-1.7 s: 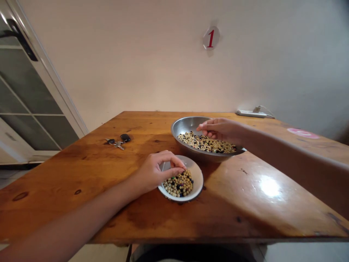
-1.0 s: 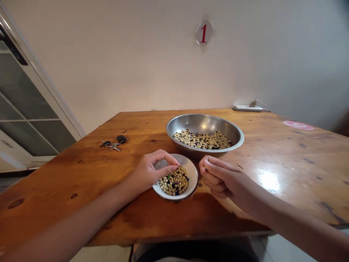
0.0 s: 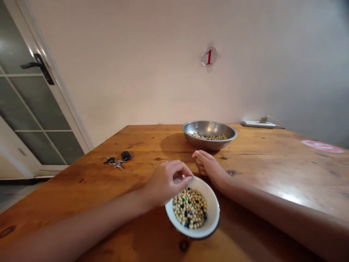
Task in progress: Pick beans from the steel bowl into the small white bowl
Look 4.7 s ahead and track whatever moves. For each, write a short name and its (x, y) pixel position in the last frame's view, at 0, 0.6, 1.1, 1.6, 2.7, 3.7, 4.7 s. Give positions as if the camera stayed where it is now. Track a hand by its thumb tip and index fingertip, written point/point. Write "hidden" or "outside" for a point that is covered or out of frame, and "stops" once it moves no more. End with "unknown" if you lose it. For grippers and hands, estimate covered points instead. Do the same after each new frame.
small white bowl: (192, 208) (192, 208) (196, 179) (198, 162) (191, 155) stops
yellow bean: hidden (187, 155) (193, 150) (199, 146) (194, 138) stops
small dark bean: (193, 177) (191, 170) (194, 163) (198, 158) (190, 146) stops
left hand: (191, 178)/(190, 180) (188, 170)/(188, 170) unknown
right hand: (193, 151)/(195, 157) (184, 148)/(185, 159) unknown

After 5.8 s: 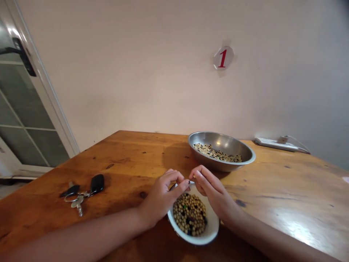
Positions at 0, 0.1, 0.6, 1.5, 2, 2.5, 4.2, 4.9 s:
yellow bean: (194, 177) (193, 177) (198, 173) (192, 184) hidden hidden hidden hidden
small dark bean: (189, 183) (189, 183) (188, 183) (186, 181) (193, 192) (196, 199) hidden hidden
left hand: (189, 181)/(185, 193) (189, 180)/(185, 192) (188, 183)/(184, 196) (188, 179)/(182, 200) (194, 190)/(192, 202) (197, 198)/(193, 216) (195, 228)/(199, 236) (176, 207)/(182, 220)
right hand: (194, 170)/(191, 182) (193, 171)/(190, 182) (198, 168)/(192, 176) (193, 181)/(193, 188) (192, 182)/(192, 188) (193, 181)/(184, 184) (196, 186)/(197, 187) (206, 164)/(210, 156)

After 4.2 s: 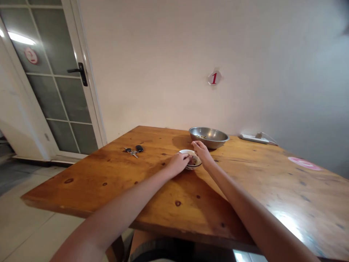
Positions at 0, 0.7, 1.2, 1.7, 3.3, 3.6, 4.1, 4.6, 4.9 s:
steel bowl of beans: (209, 138) (209, 138) (206, 140) (203, 144) stops
left hand: (191, 158)/(193, 164) (184, 149)/(186, 157) (184, 152)/(185, 159) (184, 151)/(185, 159) (183, 161)/(186, 171) (185, 152)/(188, 162) (181, 149)/(183, 157) (183, 148)/(184, 155) (184, 150)/(186, 156)
right hand: (192, 142)/(193, 146) (199, 141)/(202, 138) (203, 151)/(205, 147) (201, 153)/(202, 154) (208, 163)/(202, 161) (206, 158)/(200, 160) (205, 152)/(198, 154) (208, 149)/(203, 150) (210, 148)/(204, 150)

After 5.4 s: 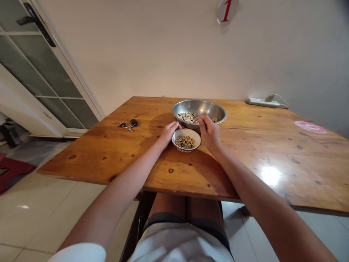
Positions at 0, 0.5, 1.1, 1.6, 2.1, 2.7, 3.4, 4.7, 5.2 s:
left hand: (179, 122)/(181, 129) (179, 122)/(180, 129) (180, 123)/(182, 130) (180, 125)/(181, 132) (176, 128)/(179, 137) (174, 129)/(177, 139) (171, 130)/(172, 140) (175, 130)/(178, 137) (173, 128)/(177, 135)
right hand: (200, 120)/(194, 121) (201, 121)/(196, 121) (200, 122)/(195, 123) (201, 133)/(197, 135) (201, 137)/(194, 137) (199, 137)/(193, 138) (202, 136)/(197, 137) (210, 131)/(205, 133) (210, 131)/(206, 131)

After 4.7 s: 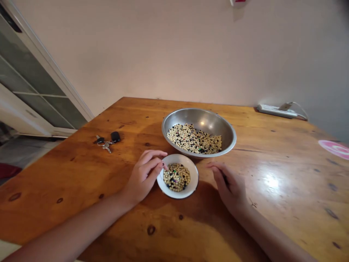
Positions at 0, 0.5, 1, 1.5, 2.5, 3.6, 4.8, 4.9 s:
left hand: (161, 164)/(166, 171) (157, 165)/(164, 173) (159, 159)/(160, 172) (154, 143)/(162, 154) (158, 145)/(168, 143) (182, 173)/(176, 173) (186, 179)/(178, 179) (186, 179)/(178, 179)
right hand: (212, 168)/(203, 168) (212, 167)/(205, 164) (206, 166)/(200, 163) (199, 171)/(196, 168) (209, 174)/(205, 172) (189, 180)/(191, 173) (192, 180)/(193, 175) (192, 181)/(193, 175)

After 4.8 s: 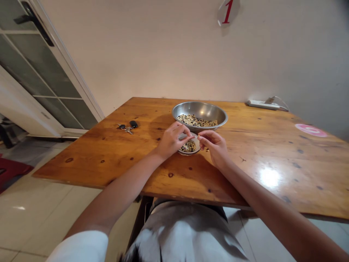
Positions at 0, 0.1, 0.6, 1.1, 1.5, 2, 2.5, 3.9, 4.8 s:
left hand: (194, 137)/(188, 137) (194, 137)/(188, 137) (194, 138)/(189, 138) (193, 137)/(193, 128) (188, 132)/(191, 130) (188, 132)/(192, 131) (190, 136)/(196, 134) (192, 137)/(193, 131) (192, 137)/(194, 132)
right hand: (198, 138)/(198, 136) (198, 138)/(199, 136) (196, 139)/(196, 137) (210, 131)/(210, 129) (209, 137)/(207, 138) (204, 139)/(202, 139) (199, 138)/(200, 137) stops

